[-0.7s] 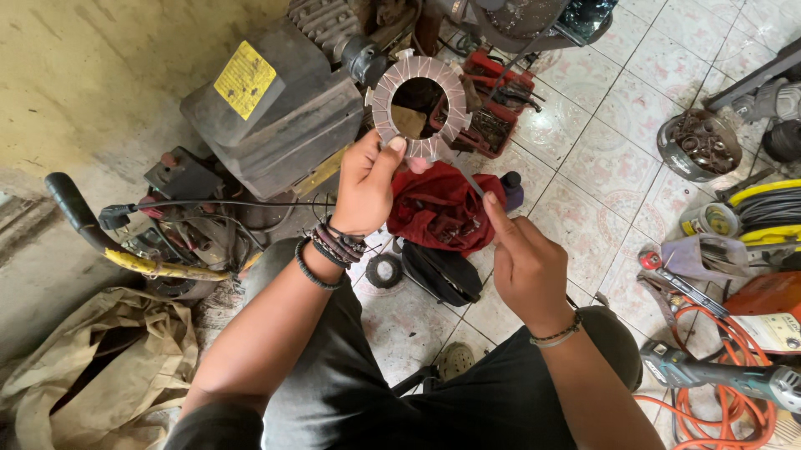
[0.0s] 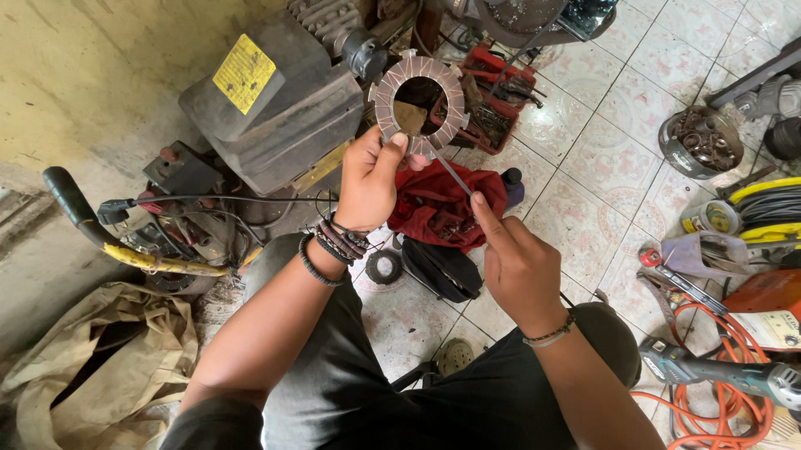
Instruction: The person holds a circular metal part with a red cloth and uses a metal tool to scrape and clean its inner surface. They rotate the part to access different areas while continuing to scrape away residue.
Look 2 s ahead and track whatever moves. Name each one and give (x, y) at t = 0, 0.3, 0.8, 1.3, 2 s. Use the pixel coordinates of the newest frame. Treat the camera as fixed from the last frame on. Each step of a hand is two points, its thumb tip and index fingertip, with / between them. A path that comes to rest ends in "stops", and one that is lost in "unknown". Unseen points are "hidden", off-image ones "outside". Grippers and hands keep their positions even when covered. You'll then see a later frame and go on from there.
metal clutch plate ring: (419, 105) (414, 103) (428, 113) (436, 119) (438, 125)
thin metal scraping tool: (454, 175) (450, 173) (440, 158) (442, 155) (448, 163)
left hand: (400, 136)/(417, 151) (398, 135)/(415, 149) (408, 142)/(421, 156) (415, 147)/(429, 161) (419, 152)/(431, 170)
right hand: (504, 234)/(475, 197) (500, 238)/(468, 197) (494, 231)/(461, 189) (492, 228)/(461, 184) (498, 238)/(469, 193)

